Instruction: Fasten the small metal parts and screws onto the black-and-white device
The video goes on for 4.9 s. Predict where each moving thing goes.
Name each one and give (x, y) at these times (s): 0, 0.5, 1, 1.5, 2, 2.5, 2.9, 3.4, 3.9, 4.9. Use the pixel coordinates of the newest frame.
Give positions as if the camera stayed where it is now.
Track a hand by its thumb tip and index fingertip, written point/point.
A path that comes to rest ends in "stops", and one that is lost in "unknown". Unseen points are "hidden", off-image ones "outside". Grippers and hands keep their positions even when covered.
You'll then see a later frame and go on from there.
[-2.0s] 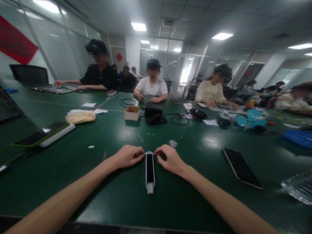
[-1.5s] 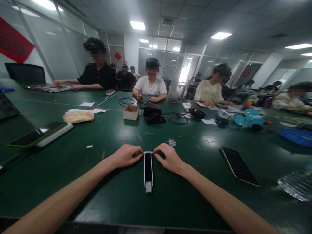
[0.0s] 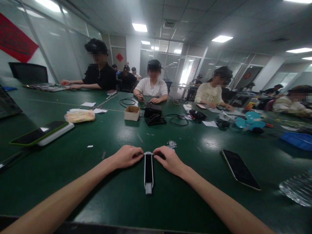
right hand: (155, 157)/(153, 154) (178, 143)/(175, 141) (179, 144)/(178, 145) (179, 143)/(180, 146) (175, 143)/(175, 145) (158, 154)/(157, 156) (158, 156)/(157, 157) (157, 158)/(156, 156) stops

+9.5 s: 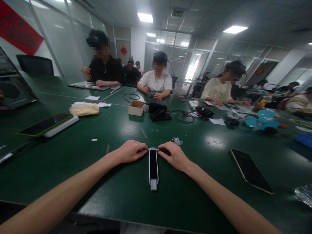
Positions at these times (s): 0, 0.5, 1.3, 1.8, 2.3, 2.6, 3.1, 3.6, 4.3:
bunch of small metal plates: (177, 141) (177, 141) (177, 141) (177, 141) (177, 141) (174, 143) (175, 144) (176, 140) (190, 132)
right hand: (159, 152)/(157, 150) (159, 152)/(157, 150) (167, 147)/(163, 143) (182, 143)/(177, 138) (177, 143)/(173, 136) (174, 142)/(171, 138) (176, 142)/(171, 141) (178, 139)/(175, 140) (189, 133)/(189, 131)

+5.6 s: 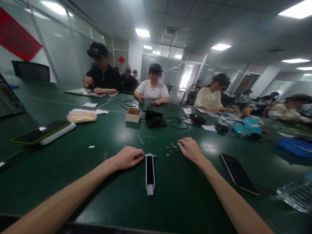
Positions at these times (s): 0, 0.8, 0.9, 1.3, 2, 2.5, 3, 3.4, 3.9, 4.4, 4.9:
right hand: (180, 145)/(177, 144) (174, 147)/(174, 149) (174, 147)/(174, 149) (175, 150)/(175, 150) (167, 151)/(164, 150) (158, 157)/(154, 156) (157, 158)/(155, 156) (156, 159)/(153, 156) (155, 159)/(154, 157) (155, 158)/(153, 157) (168, 148)/(165, 144)

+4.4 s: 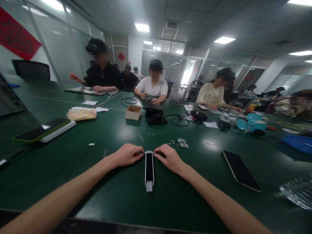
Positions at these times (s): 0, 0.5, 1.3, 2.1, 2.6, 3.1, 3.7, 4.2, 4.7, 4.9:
left hand: (143, 154)/(143, 155) (143, 155)/(143, 155) (143, 155)/(143, 155) (142, 155)/(144, 154) (142, 155)/(143, 154) (143, 155)/(143, 154) (143, 155)/(144, 154) (143, 155)/(144, 152) (151, 159)/(151, 155) (151, 158)/(152, 155)
right hand: (155, 155)/(153, 153) (168, 144)/(165, 141) (178, 144)/(178, 145) (178, 144)/(178, 145) (178, 144)/(179, 145) (177, 144)/(179, 145) (177, 144)/(178, 145) (170, 143)/(169, 146) (152, 155)/(153, 160) (152, 156)/(153, 160)

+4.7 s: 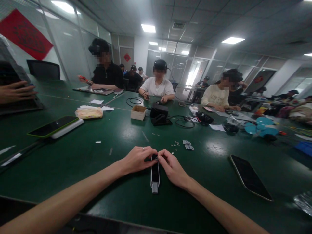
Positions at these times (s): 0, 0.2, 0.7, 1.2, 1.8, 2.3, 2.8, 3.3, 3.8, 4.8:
left hand: (157, 160)/(157, 155) (156, 159)/(157, 156) (156, 159)/(158, 157) (145, 153)/(147, 153) (146, 154)/(149, 153) (147, 153)/(151, 152) (148, 154)/(151, 152) (148, 156)/(152, 153) (148, 156)/(151, 152) (147, 155)/(147, 154)
right hand: (158, 156)/(158, 160) (158, 156)/(158, 161) (158, 156)/(158, 159) (164, 153)/(163, 153) (163, 155)/(161, 154) (163, 156)/(161, 154) (162, 155)/(159, 155) (162, 155)/(158, 155) (176, 145)/(171, 144) (176, 148)/(173, 145)

